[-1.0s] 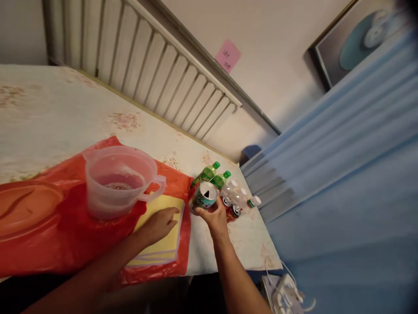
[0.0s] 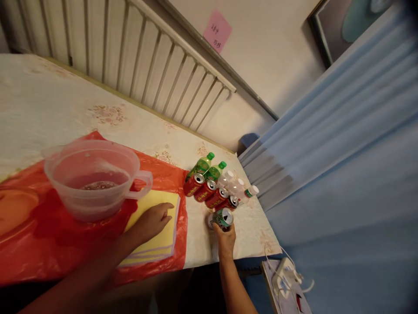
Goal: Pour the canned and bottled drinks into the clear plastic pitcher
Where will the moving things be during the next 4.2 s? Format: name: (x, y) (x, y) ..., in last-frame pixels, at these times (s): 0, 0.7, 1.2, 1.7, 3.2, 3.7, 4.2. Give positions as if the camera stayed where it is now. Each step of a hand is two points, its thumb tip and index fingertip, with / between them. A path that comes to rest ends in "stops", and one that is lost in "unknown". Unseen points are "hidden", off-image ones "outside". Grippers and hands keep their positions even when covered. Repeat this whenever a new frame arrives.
teal drink can: (222, 219) (140, 157) (113, 160) (83, 163) stops
red can with black rim: (229, 203) (229, 203) (229, 203) (229, 203) (228, 209) (195, 177) (144, 152)
right hand: (214, 222)/(223, 217) (129, 165)/(136, 156) unknown

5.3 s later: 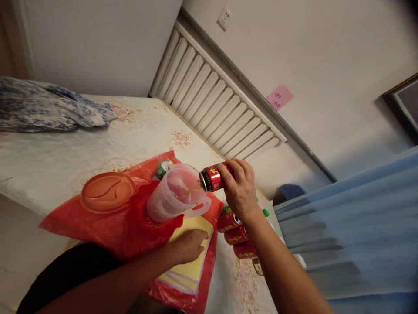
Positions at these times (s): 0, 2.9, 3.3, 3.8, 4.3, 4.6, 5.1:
red can with black rim: (214, 178) (181, 162) stops
red drink can: (244, 250) (244, 250) (244, 250) (252, 246) (245, 228) (240, 213) (218, 186)
right hand: (225, 177)/(217, 164) (200, 192)/(202, 184) (247, 258)/(252, 256) (244, 245)/(251, 246) unknown

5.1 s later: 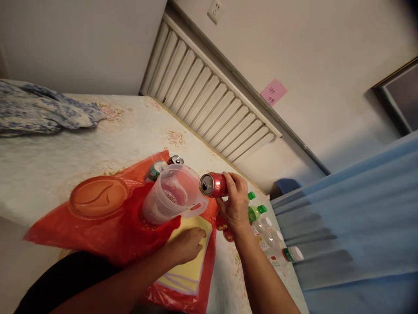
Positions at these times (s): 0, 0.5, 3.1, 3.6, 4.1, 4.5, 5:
red drink can: (214, 185) (208, 181) (210, 174) (191, 164) stops
red drink can: (229, 235) (229, 235) (229, 235) (229, 235) (229, 235) (229, 235) (239, 230)
right hand: (220, 192)/(222, 172) (218, 179)/(213, 166) (205, 181)/(210, 166) (184, 170)/(189, 164) unknown

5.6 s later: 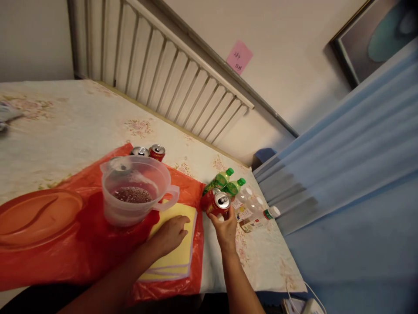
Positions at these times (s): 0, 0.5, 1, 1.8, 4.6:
red drink can: (220, 205) (185, 171) (170, 168) (165, 168) (153, 169)
right hand: (211, 213)/(223, 198) (193, 179)/(190, 156) (184, 165)/(168, 152) (177, 164)/(155, 155) (171, 187)/(174, 176)

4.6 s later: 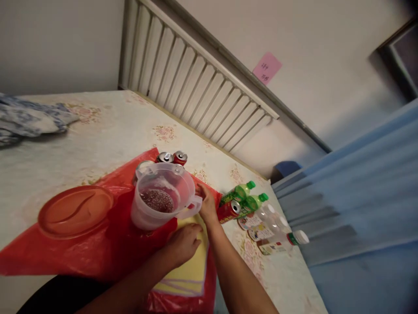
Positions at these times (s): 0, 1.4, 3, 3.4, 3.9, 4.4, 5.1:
red drink can: (229, 211) (231, 209) (198, 179) (194, 180) (192, 180) (191, 180) (197, 171)
right hand: (191, 194)/(195, 183) (223, 213)/(235, 203) (208, 176)/(198, 163) (205, 177)/(193, 165) (204, 177)/(190, 166) (203, 178)/(192, 164) (190, 177)/(195, 171)

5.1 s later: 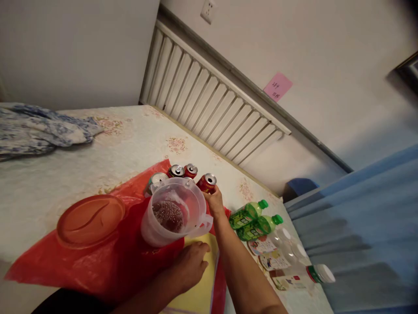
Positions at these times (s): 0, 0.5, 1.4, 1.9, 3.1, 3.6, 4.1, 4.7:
clear tea bottle with green neck band: (297, 277) (297, 277) (325, 291) outside outside outside outside (281, 258)
white bottle cap: (326, 274) (326, 274) (333, 272) (323, 287) outside outside outside outside
left hand: (202, 262)/(210, 255) (201, 261)/(208, 255) (200, 259)/(202, 256) (250, 310)/(249, 289) (227, 297)/(217, 286) outside/(231, 304) (203, 302)/(191, 298) outside/(189, 279)
right hand: (200, 191)/(205, 184) (197, 197)/(205, 185) (295, 275)/(303, 267) (281, 299)/(287, 279) outside/(240, 290) outside/(231, 288) (232, 293)/(235, 261) (243, 221)/(238, 198)

